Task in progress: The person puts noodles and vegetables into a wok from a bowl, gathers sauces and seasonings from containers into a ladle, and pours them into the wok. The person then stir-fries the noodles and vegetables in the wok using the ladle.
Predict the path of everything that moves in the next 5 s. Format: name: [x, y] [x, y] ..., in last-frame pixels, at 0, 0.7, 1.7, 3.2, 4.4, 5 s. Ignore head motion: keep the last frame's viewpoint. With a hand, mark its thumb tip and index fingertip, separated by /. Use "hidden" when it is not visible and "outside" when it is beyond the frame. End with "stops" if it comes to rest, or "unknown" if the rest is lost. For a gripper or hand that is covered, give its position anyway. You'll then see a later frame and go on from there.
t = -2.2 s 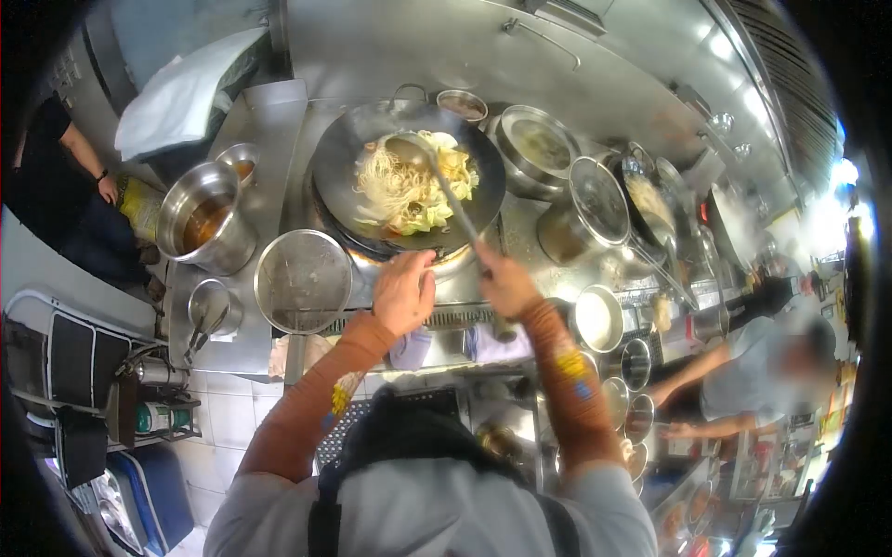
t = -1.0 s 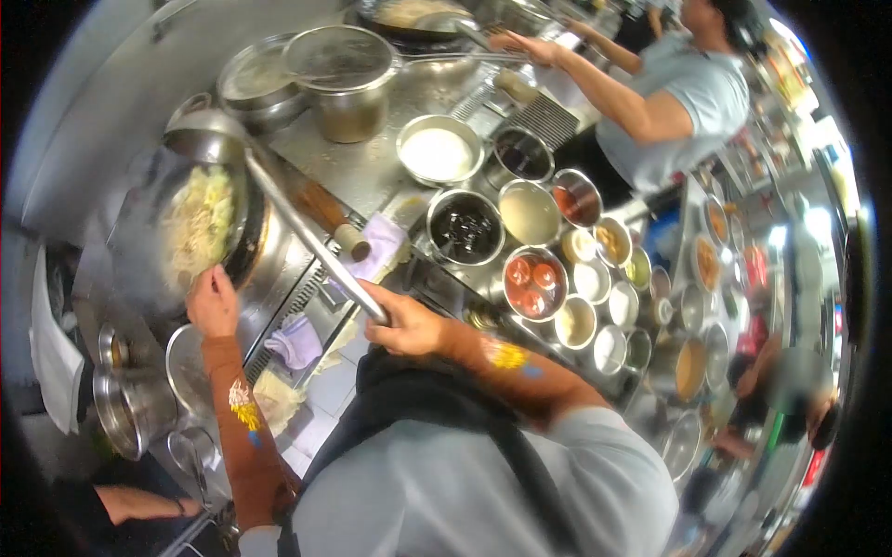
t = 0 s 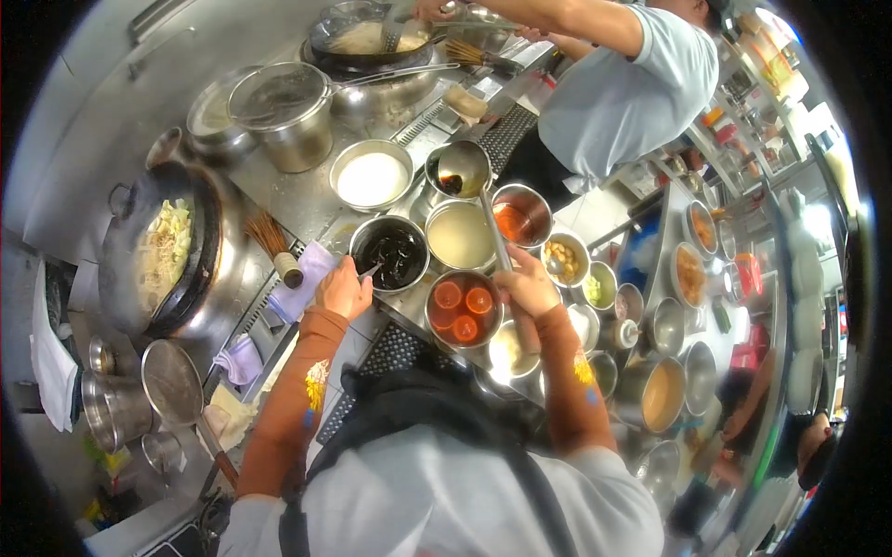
long steel ladle with wooden handle: [481, 194] [492, 195] [460, 249] [433, 322] [442, 393] [449, 398]
small metal sauce spoon: [371, 272] [378, 256] [384, 230] hidden [407, 295] [407, 295]
small metal seasoning spoon: hidden [559, 391] hidden [566, 389] [529, 363] [532, 365]
left hand: [367, 277]/[354, 269] [368, 270]/[365, 273] [358, 265]/[358, 264] [400, 371]/[410, 356] [411, 471]/[409, 442] [419, 477]/[418, 448]
right hand: [499, 277]/[503, 246] [534, 287]/[525, 260] [527, 356]/[508, 318] [582, 402]/[583, 399] [559, 363]/[557, 371] [565, 366]/[559, 371]

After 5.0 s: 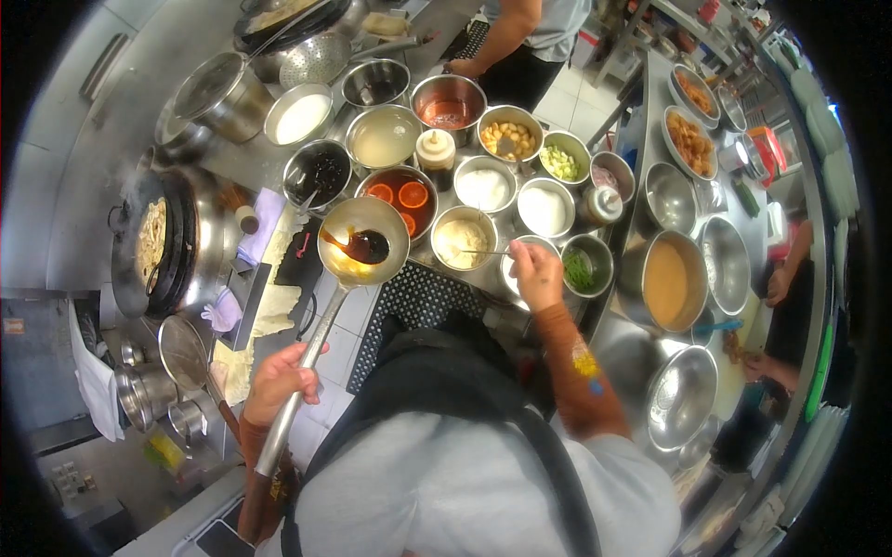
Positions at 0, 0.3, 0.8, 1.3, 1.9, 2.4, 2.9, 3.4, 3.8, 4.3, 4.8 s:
long steel ladle with wooden handle: [343, 287] [354, 292] [372, 304] [370, 303] [374, 303] [386, 301] [393, 301] [402, 299] [374, 293] [343, 308] [300, 337]
small metal seasoning spoon: [481, 252] [494, 235] [488, 196] [494, 203] [514, 196] [559, 206] [558, 230] [514, 236] [494, 285] stops
squeeze bottle of dark sauce with white cap: [601, 206] [601, 206] [601, 206] [601, 206] [601, 206] [601, 206] [601, 206] [601, 206] [601, 206] [603, 179] [401, 234]
left hand: [308, 374]/[325, 348] [320, 378]/[336, 353] [330, 390]/[347, 363] [332, 388]/[346, 361] [337, 387]/[351, 361] [347, 384]/[363, 357] [346, 385]/[362, 359] [359, 378]/[375, 352] [332, 387]/[348, 355] [319, 394]/[335, 367] [309, 397]/[318, 393]
right hand: [513, 245]/[512, 254] [545, 229]/[536, 243] [506, 187]/[512, 201] [512, 195]/[514, 207] [541, 190]/[535, 199] [589, 216]/[585, 226] [591, 237]/[582, 250] [556, 249]/[550, 254] [575, 224]/[622, 215] [558, 203]/[609, 151] [432, 228]/[390, 200]

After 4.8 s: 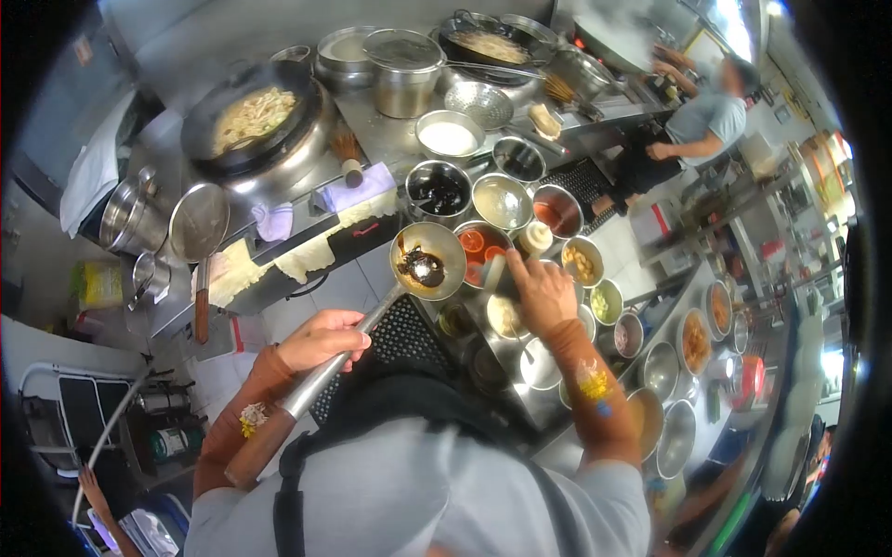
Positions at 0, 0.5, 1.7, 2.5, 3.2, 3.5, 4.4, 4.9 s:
long steel ladle with wooden handle: [399, 290] [414, 284] [231, 89] [258, 69] [237, 94] [254, 65] [227, 109] [238, 105]
black wok: [248, 117] [248, 117] [248, 117] [248, 117] [241, 115] [232, 119] [224, 105] [224, 105]
noodles and vegetables: [254, 118] [254, 118] [254, 118] [254, 118] [233, 124] [238, 128] [244, 122] [248, 116]
squeeze bottle of dark sauce with white cap: [505, 276] [522, 280] hidden hidden hidden hidden hidden hidden
left hand: [368, 339]/[369, 343] [373, 333]/[377, 335] [264, 107]/[270, 114] [223, 142]/[218, 132] [260, 134]/[256, 142] [256, 132]/[251, 142] [244, 138]/[243, 134] [241, 167]/[242, 158]
right hand: [528, 286]/[518, 249] [530, 302]/[533, 254] [281, 142]/[282, 138] [298, 118]/[295, 97] [273, 129]/[273, 114] [283, 101]/[283, 85] [294, 130]/[274, 118] [301, 135]/[286, 118]

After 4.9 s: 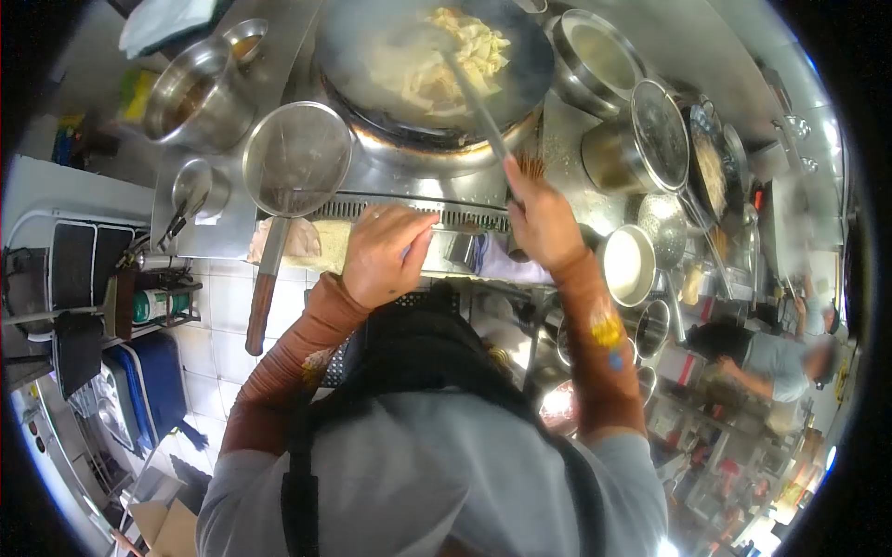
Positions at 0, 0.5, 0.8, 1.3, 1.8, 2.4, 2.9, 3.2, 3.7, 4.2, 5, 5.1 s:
long steel ladle with wooden handle: [454, 68] [451, 92] [497, 108] [475, 37] [513, 76] [520, 45] [516, 40] [452, 78] [414, 54] [483, 119] [485, 113] [498, 127]
black wok: [435, 58] [435, 58] [435, 58] [435, 39] [432, 45] [417, 46] [412, 43] [425, 45] [427, 45] [416, 66] [408, 67] [414, 53]
noodles and vegetables: [443, 63] [444, 54] [440, 46] [420, 48] [424, 56] [424, 61] [417, 62] [416, 58] [430, 62] [438, 59] [415, 63] [437, 60]
left hand: [422, 231]/[431, 218] [383, 234]/[389, 223] [391, 172]/[395, 156] [451, 142]/[434, 145] [446, 136]/[430, 139] [446, 142]/[428, 147] [449, 137]/[431, 142] [449, 138]/[433, 142] [449, 137]/[430, 141] [456, 155]/[431, 160] [449, 157]/[428, 158] [447, 142]/[429, 145]
right hand: [522, 210]/[518, 162] [584, 237]/[560, 196] [621, 279]/[613, 225] [502, 176]/[515, 136] [594, 256]/[600, 208] [514, 182]/[528, 144] [518, 162]/[524, 128] [503, 170]/[495, 145] [509, 192]/[495, 142] [616, 345]/[613, 284] [618, 338]/[614, 278] [619, 338]/[617, 283]

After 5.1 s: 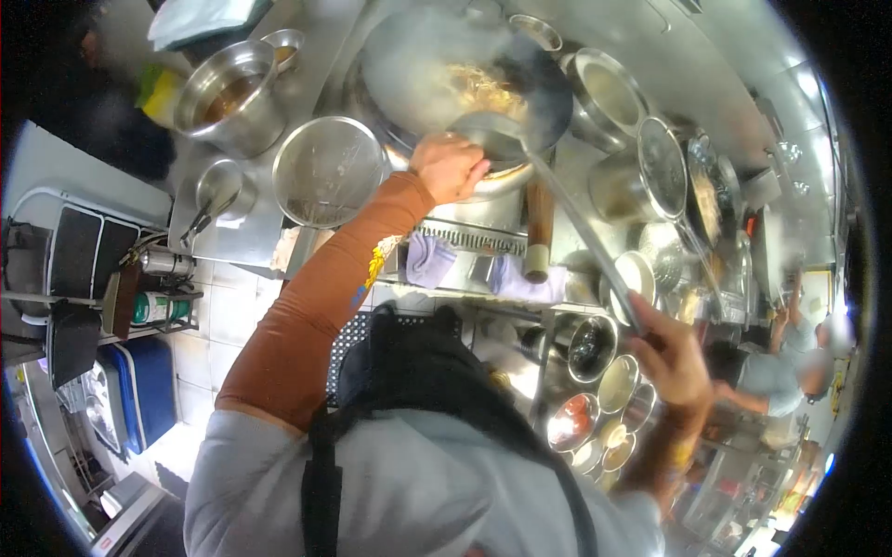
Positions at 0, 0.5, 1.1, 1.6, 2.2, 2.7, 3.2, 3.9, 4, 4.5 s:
long steel ladle with wooden handle: [532, 157] [507, 116] [554, 117] [518, 73] [486, 91] [486, 91] [486, 91] [486, 91] [486, 91] [517, 69]
noodles and vegetables: [481, 92] [476, 85] [464, 91] stops
left hand: [487, 168]/[469, 168] [483, 271]/[496, 253] [454, 186]/[459, 164] [495, 164]/[475, 167] [492, 167]/[477, 166] [495, 167]/[483, 166] [497, 166]/[485, 166] [496, 165]/[484, 163] [496, 164]/[482, 164] [491, 165]/[476, 165]
right hand: [636, 340]/[634, 292] [588, 279]/[585, 234] [632, 258]/[629, 221] [519, 181]/[533, 151] [481, 308]/[483, 311] [497, 287]/[499, 291] [502, 282]/[503, 286] [484, 298]/[483, 299] [473, 310]/[466, 307] [528, 187]/[536, 154]

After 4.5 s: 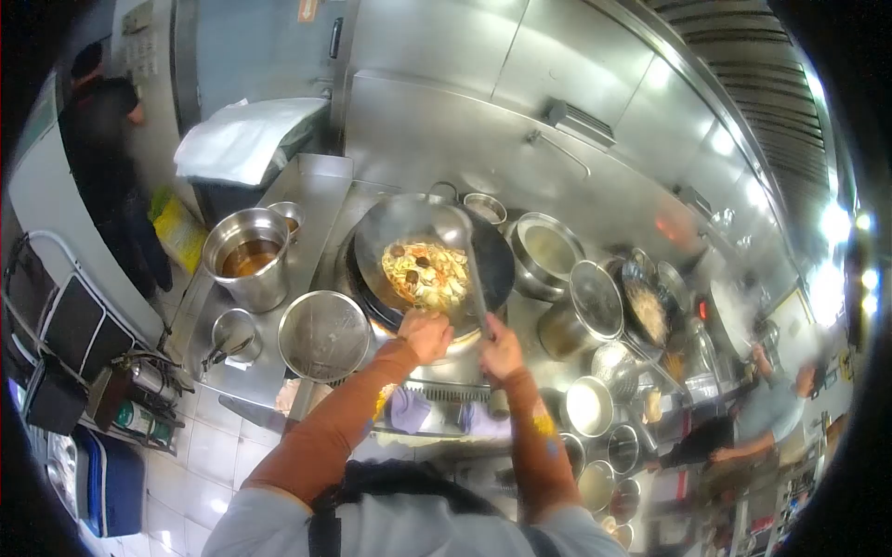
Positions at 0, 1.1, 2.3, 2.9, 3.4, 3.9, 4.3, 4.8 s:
long steel ladle with wooden handle: [468, 251] [470, 277] [444, 258] [443, 272] stops
left hand: [452, 331]/[441, 331] [429, 284]/[438, 266] [455, 326]/[446, 325] stops
right hand: [481, 343]/[486, 317] [509, 400]/[511, 371] [476, 349]/[473, 319] [474, 440]/[474, 441] [485, 429]/[485, 431] stops

